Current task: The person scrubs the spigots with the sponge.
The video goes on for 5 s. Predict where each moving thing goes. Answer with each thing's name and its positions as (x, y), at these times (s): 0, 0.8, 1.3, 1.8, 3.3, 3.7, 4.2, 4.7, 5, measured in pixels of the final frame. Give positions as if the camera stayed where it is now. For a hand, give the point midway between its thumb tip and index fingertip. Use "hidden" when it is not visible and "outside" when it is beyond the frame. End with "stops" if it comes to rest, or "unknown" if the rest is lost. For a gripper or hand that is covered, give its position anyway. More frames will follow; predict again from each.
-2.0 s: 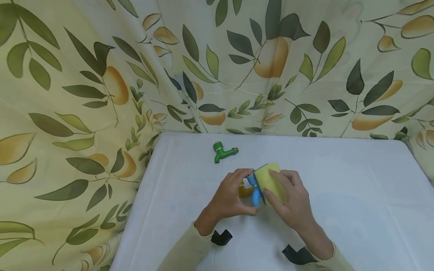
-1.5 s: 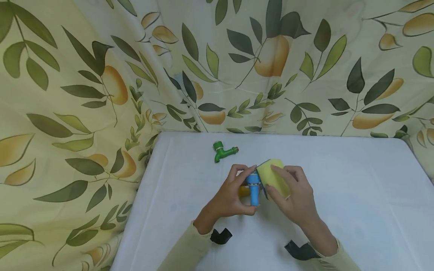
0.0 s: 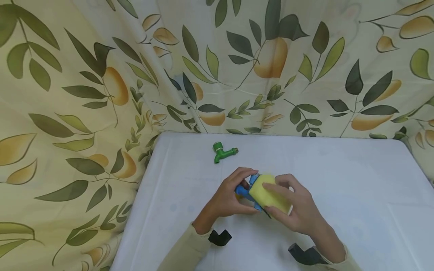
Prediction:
yellow sponge: (269, 194) (270, 193) (271, 185) (268, 189) (261, 186) (274, 174) stops
blue spigot: (247, 192) (248, 190) (252, 194) (251, 196) (250, 166) (256, 177) (257, 180) (258, 186) (258, 185)
left hand: (265, 190) (265, 187) (264, 186) (265, 188) (254, 173) (256, 175) (258, 178) (264, 183) (262, 182)
right hand: (273, 192) (273, 189) (273, 185) (271, 188) (265, 183) (276, 172) (275, 175) stops

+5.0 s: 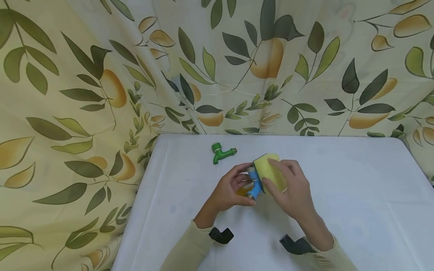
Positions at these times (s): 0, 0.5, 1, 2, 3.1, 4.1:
yellow sponge: (270, 173) (267, 181) (267, 182) (271, 169) (267, 180) (272, 174)
blue spigot: (256, 185) (248, 177) (250, 181) stops
left hand: (260, 182) (253, 176) (257, 181) (263, 187) (262, 183) (261, 182)

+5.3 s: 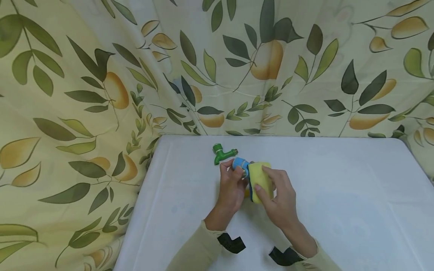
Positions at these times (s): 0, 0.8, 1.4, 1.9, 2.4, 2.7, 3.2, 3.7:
yellow sponge: (260, 181) (267, 174) (275, 172) (259, 187) (261, 183) (267, 177) (267, 182) (270, 181)
blue spigot: (241, 166) (245, 167) (243, 167) (243, 166) (245, 167) (249, 171) (254, 183) (249, 176)
left hand: (247, 162) (244, 162) (239, 161) (246, 162) (250, 166) (250, 164) (255, 171) (261, 177)
right hand: (267, 175) (269, 173) (277, 171) (264, 181) (269, 176) (273, 172) stops

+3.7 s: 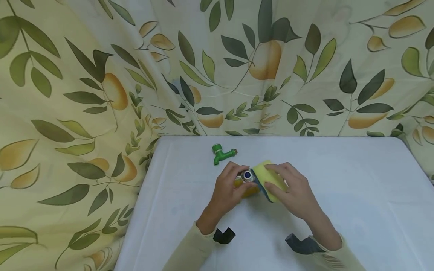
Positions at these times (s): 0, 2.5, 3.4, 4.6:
yellow sponge: (269, 181) (273, 175) (273, 172) (282, 173)
blue spigot: (248, 176) (247, 174) (248, 173) (239, 166)
left hand: (260, 177) (255, 173) (257, 177) (243, 162)
right hand: (274, 175) (274, 174) (273, 171) (288, 168)

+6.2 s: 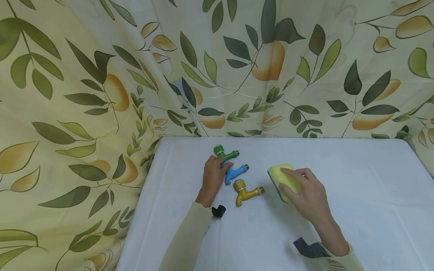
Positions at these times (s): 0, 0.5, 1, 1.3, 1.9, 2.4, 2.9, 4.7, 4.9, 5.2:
yellow sponge: (285, 182) (285, 183) (286, 184) (285, 184) (287, 186) (282, 178) (269, 182) (264, 187) (265, 188) (268, 190)
green spigot: (224, 155) (224, 155) (224, 155) (224, 156) (215, 155) (238, 173) (249, 181) (253, 198) (251, 190) (250, 186)
left hand: (237, 161) (229, 154) (226, 156) (227, 156) (219, 156) (241, 172) (258, 179) (263, 186) stops
right hand: (288, 177) (289, 178) (290, 179) (289, 179) (291, 181) (287, 172) (276, 178) (271, 184) (269, 189) (269, 198)

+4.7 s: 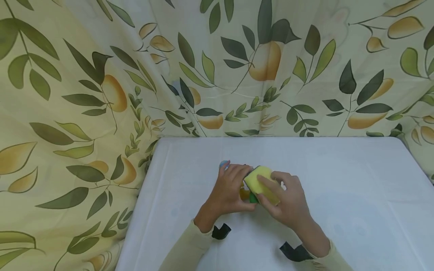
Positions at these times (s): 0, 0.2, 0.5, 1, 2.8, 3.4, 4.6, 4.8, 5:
yellow sponge: (262, 185) (264, 186) (266, 188) (266, 190) (273, 180) (267, 180) (268, 181) (261, 197) (266, 184)
green spigot: (252, 196) (250, 189) (249, 185) (249, 185) (252, 187) (249, 188) (249, 192) (244, 187) (249, 194)
right hand: (269, 183) (267, 187) (268, 196) (274, 183) (275, 181) (270, 182) (270, 184) (267, 194) (270, 189)

